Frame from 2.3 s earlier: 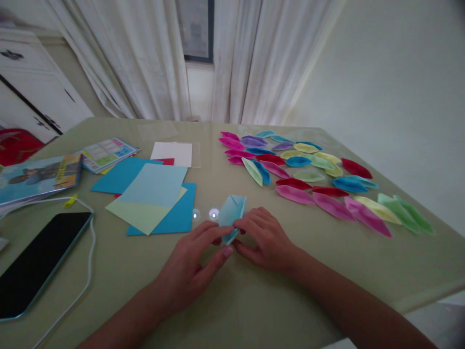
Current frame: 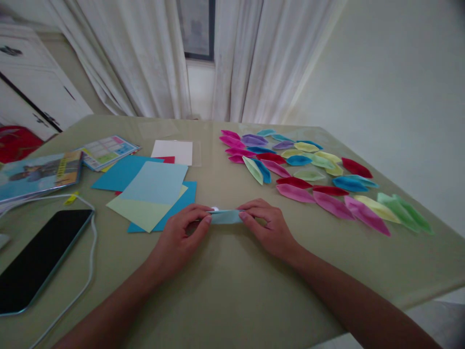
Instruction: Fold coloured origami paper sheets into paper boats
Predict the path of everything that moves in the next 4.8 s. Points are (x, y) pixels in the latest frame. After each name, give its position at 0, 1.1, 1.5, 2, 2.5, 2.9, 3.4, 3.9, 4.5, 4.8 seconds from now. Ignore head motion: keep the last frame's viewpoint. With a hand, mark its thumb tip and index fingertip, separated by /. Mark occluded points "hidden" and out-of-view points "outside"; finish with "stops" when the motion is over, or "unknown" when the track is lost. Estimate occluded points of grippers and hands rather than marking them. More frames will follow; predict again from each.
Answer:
light blue paper boat: (226, 217) (225, 227) (225, 225) (225, 223) (224, 221) (223, 217) (224, 219) (225, 231) (227, 233) (229, 219)
left hand: (212, 216)/(217, 220) (213, 223)/(211, 223) (207, 232)/(219, 223) (208, 229)/(212, 229) (204, 221)/(214, 224) (204, 221)/(210, 225) (208, 224)/(209, 228) (213, 239)/(215, 242) (215, 237)/(214, 237) (208, 224)/(213, 221)
right hand: (240, 213)/(234, 218) (236, 224)/(236, 226) (237, 229)/(231, 223) (241, 230)/(233, 225) (238, 225)/(231, 223) (237, 222)/(233, 221) (237, 220)/(234, 223) (237, 217)/(245, 227) (236, 229)/(248, 229) (243, 215)/(245, 215)

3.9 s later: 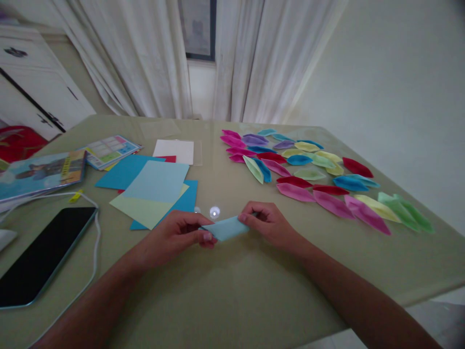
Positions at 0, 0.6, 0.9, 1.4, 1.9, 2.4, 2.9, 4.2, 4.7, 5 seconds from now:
light blue paper boat: (226, 229) (228, 230) (230, 217) (232, 227) (231, 228) (225, 222) (224, 224) (225, 221) stops
left hand: (214, 237)/(216, 239) (216, 234)/(215, 235) (209, 222)/(214, 219) (206, 229)/(209, 224) (206, 229)/(205, 235) (199, 216)/(200, 219) (202, 219)/(199, 219) (205, 219)/(209, 216) (203, 217)/(206, 213) (203, 222)/(210, 225)
right hand: (238, 215)/(246, 225) (237, 227)/(248, 227) (243, 213)/(245, 213) (264, 223)/(258, 228) (256, 213)/(252, 217) (255, 219)/(250, 222) (250, 218)/(246, 220) (249, 211)/(243, 211) (247, 213)/(241, 211) (245, 221)/(238, 220)

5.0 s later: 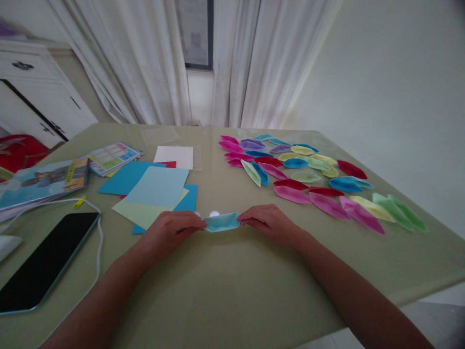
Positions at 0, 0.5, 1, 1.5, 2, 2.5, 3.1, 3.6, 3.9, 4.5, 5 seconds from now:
light blue paper boat: (222, 222) (222, 227) (224, 234) (233, 193) hidden hidden hidden hidden hidden hidden hidden
light blue paper sheet: (158, 187) (158, 187) (158, 187) (158, 187) (158, 187) (158, 187) (167, 191) (219, 212) (225, 199) (218, 196) (216, 202)
left hand: (203, 225)/(209, 228) (213, 229)/(214, 222) (214, 230)/(223, 229) (196, 204)/(199, 197) (192, 207)/(191, 196) (187, 203)/(193, 202) (184, 199)/(184, 194) (188, 201)/(196, 193) (201, 214)/(202, 195) (201, 210)/(197, 218) (201, 208)/(195, 221)
right hand: (243, 223)/(236, 222) (242, 226)/(235, 227) (234, 235)/(230, 235) (252, 204)/(243, 194) (279, 147)/(283, 141) (236, 195)/(230, 190) (226, 216)/(223, 205) (235, 206)/(229, 199) (239, 200)/(235, 191) (239, 202)/(235, 207) (236, 205)/(236, 210)

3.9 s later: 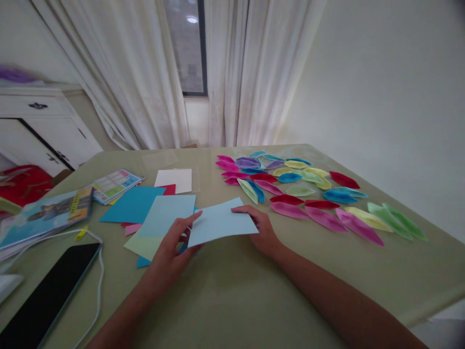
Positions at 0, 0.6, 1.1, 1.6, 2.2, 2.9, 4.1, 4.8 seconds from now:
light blue paper sheet: (222, 222) (213, 221) (212, 226) (213, 227) (216, 229) (206, 274) (214, 283) (213, 279)
left hand: (200, 237)/(200, 217) (199, 234)/(196, 242) (199, 232)/(194, 245) (202, 232)/(199, 221) (202, 233)/(201, 233) (216, 249)/(216, 246) (217, 249)/(219, 248) (213, 246)/(216, 242)
right hand: (236, 221)/(232, 211) (236, 223)/(232, 228) (233, 226)/(233, 231) (234, 223)/(234, 230) (236, 217)/(241, 226) (222, 256)/(219, 231) (227, 249)/(231, 252) (225, 241)/(230, 250)

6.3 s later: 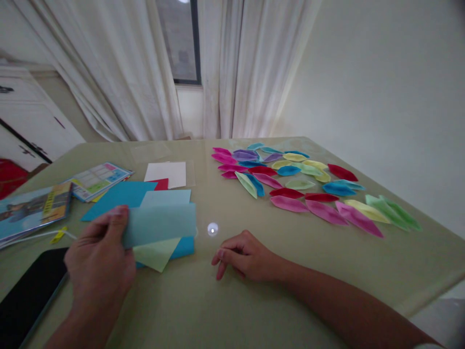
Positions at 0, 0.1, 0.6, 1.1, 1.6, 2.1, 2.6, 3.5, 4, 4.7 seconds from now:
light blue paper sheet: (158, 224) (159, 221) (225, 236) (216, 245) (212, 250) (214, 250) (213, 250) (218, 271) (218, 251) (214, 239)
left hand: (140, 210)/(138, 208) (126, 209)/(121, 211) (217, 248)/(214, 243) (210, 240)/(195, 230) (223, 255)/(202, 218) (225, 260)/(203, 218) (221, 259)/(205, 221) (214, 242)/(217, 240) (215, 243)/(213, 257) (224, 256)/(209, 221)
right hand: (216, 251)/(215, 268) (218, 244)/(214, 261) (225, 236)/(222, 228) (224, 240)/(230, 250) (223, 246)/(223, 250) (223, 251)/(229, 254) (225, 253)/(225, 253) (225, 237)/(234, 249) (234, 223)/(235, 237) (226, 241)/(227, 240)

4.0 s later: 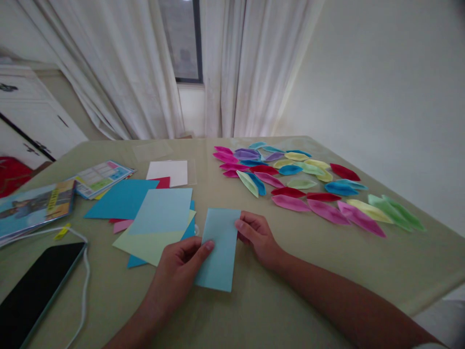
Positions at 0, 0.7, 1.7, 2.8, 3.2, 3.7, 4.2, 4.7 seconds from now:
light blue paper sheet: (219, 249) (215, 237) (208, 232) (227, 238) stops
left hand: (216, 241)/(214, 255) (224, 254)/(209, 220) (197, 226)/(195, 213) (226, 281)/(231, 252) (206, 254)/(217, 248) (211, 249)/(217, 244) (218, 266)/(221, 251) (217, 267)/(219, 251)
right hand: (235, 221)/(236, 235) (227, 239)/(228, 238) (232, 219)/(237, 194) (235, 267)/(232, 267) (241, 255)/(238, 255) (244, 243)/(248, 244) (247, 239)/(248, 240) (244, 236)/(252, 238)

